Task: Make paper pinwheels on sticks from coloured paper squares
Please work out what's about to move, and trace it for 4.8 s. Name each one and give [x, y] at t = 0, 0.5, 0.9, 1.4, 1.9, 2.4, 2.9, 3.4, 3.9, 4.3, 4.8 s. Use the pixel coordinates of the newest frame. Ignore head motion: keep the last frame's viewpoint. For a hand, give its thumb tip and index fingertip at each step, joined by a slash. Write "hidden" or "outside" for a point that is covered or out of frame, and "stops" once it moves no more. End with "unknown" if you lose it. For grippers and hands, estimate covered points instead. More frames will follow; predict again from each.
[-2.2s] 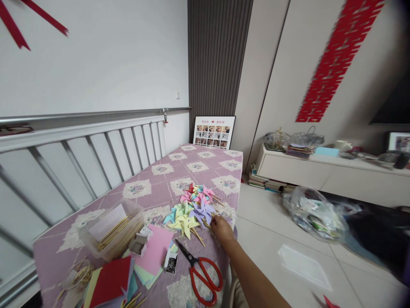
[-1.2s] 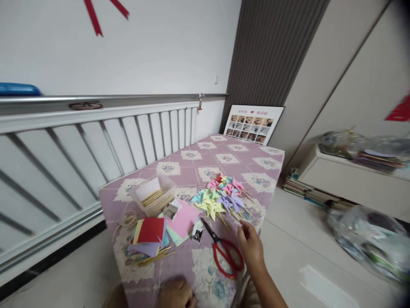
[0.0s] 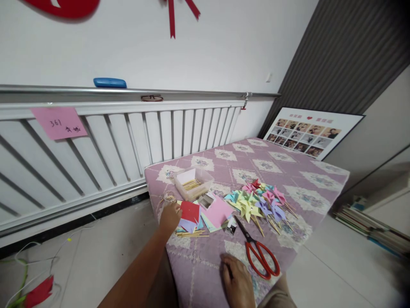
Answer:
red paper square: [190, 211] [190, 212] [190, 212] [190, 212] [191, 211] [189, 208] [198, 219] [211, 248] [219, 263] [219, 266] [219, 269]
left hand: [179, 210]/[181, 210] [187, 213]/[180, 206] [187, 214]/[180, 206] [186, 214]/[180, 206] [185, 212]/[183, 205] [183, 207]/[184, 207] [192, 218]/[193, 220] [203, 249]/[202, 247] [210, 269]/[209, 269] [199, 252]/[199, 255] [199, 253]/[194, 262]
right hand: [224, 265]/[221, 259] [225, 264]/[223, 260] [224, 264]/[222, 260] [224, 264]/[222, 260] [225, 264]/[222, 260] [225, 265]/[222, 260] [224, 265]/[222, 259] [231, 274]/[220, 266] [225, 276]/[223, 269] [226, 276]/[223, 273] [224, 277]/[220, 272]

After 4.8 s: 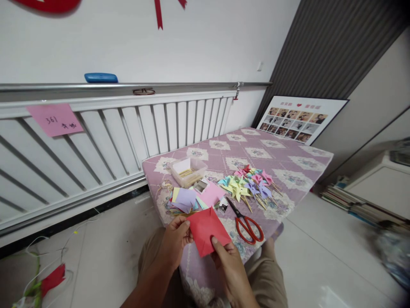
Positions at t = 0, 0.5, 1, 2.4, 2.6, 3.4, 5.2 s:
red paper square: [208, 231] [211, 231] [208, 232] [198, 222] [198, 221] [204, 228] [193, 222]
left hand: [192, 220]/[188, 227] [191, 220]/[190, 225] [190, 217]/[196, 220] [193, 215]/[195, 215] [192, 215]/[193, 215] [199, 222]/[202, 224] [191, 222]/[194, 221]
right hand: [212, 236]/[210, 234] [209, 235]/[207, 229] [209, 235]/[206, 229] [222, 236]/[221, 236] [220, 241]/[219, 248] [211, 246]/[208, 238] [220, 241]/[220, 237]

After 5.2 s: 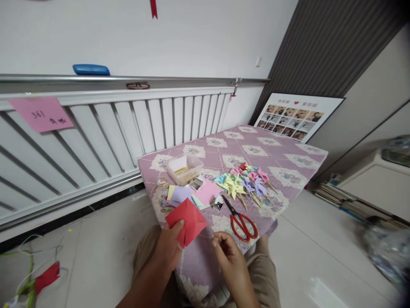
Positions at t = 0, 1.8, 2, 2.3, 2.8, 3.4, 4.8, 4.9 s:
red paper square: [187, 221] [195, 228] [194, 229] [192, 226] [198, 238] [201, 234] [201, 230] [201, 231]
left hand: [185, 221]/[188, 220] [198, 233]/[202, 235] [199, 233]/[200, 234] [194, 230]/[195, 233] [193, 241]/[198, 242] [191, 229]/[192, 227] [201, 233]/[203, 236] [202, 234]/[203, 237]
right hand: [214, 240]/[214, 236] [203, 236]/[204, 247] [203, 236]/[204, 247] [208, 236]/[209, 238] [198, 242]/[195, 233] [200, 235]/[198, 236] [202, 233]/[201, 229] [203, 232]/[201, 230]

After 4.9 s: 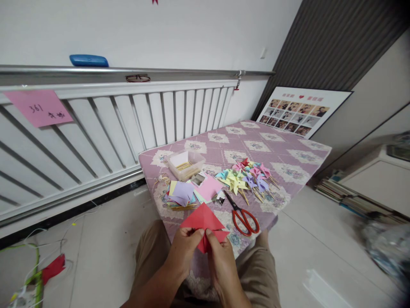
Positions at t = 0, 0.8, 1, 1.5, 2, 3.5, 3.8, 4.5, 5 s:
red paper square: [204, 226] [196, 222] [196, 224] [197, 222] [199, 223] [204, 238] [205, 236] [209, 224] [208, 224]
left hand: [206, 229]/[206, 232] [196, 221]/[197, 218] [197, 224]/[197, 221] [198, 225]/[198, 232] [200, 227]/[201, 231] [197, 240]/[192, 243] [195, 238]/[189, 239] [196, 228]/[195, 223] [205, 227]/[202, 226]
right hand: [206, 228]/[204, 226] [203, 247]/[196, 234] [203, 245]/[196, 236] [204, 233]/[203, 242] [206, 230]/[206, 240] [202, 238]/[198, 231] [199, 237]/[197, 233] [208, 224]/[205, 224] [205, 226]/[202, 224]

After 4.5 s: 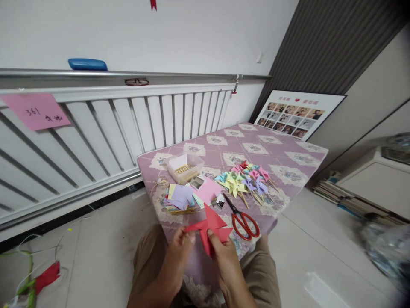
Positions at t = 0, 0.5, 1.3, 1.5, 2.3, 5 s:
red paper square: [209, 228] [207, 229] [200, 224] [199, 225] [196, 228] [188, 238]
left hand: [195, 233]/[194, 228] [204, 232]/[201, 231] [196, 224]/[194, 224] unknown
right hand: [208, 229]/[205, 229] [205, 231]/[202, 229] [209, 232]/[208, 232] [207, 242]/[208, 235] [200, 244]/[197, 240] [208, 252]/[196, 241]

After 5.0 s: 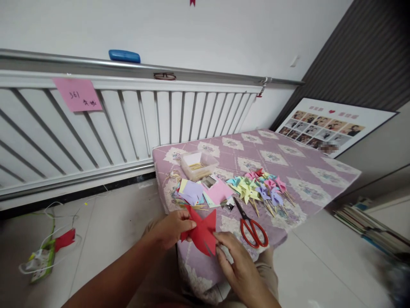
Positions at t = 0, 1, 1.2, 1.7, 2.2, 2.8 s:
red paper square: [201, 231] [205, 233] [205, 232] [207, 230] [208, 230] [210, 232]
left hand: [198, 225]/[197, 226] [199, 232]/[202, 234] [202, 233]/[201, 236] [202, 231]/[207, 235] [204, 231]/[205, 235] [207, 232]/[206, 236]
right hand: [219, 248]/[210, 235] [209, 233]/[210, 242] [210, 231]/[211, 241] [211, 230]/[213, 239] [212, 229]/[219, 211] [211, 230]/[223, 206]

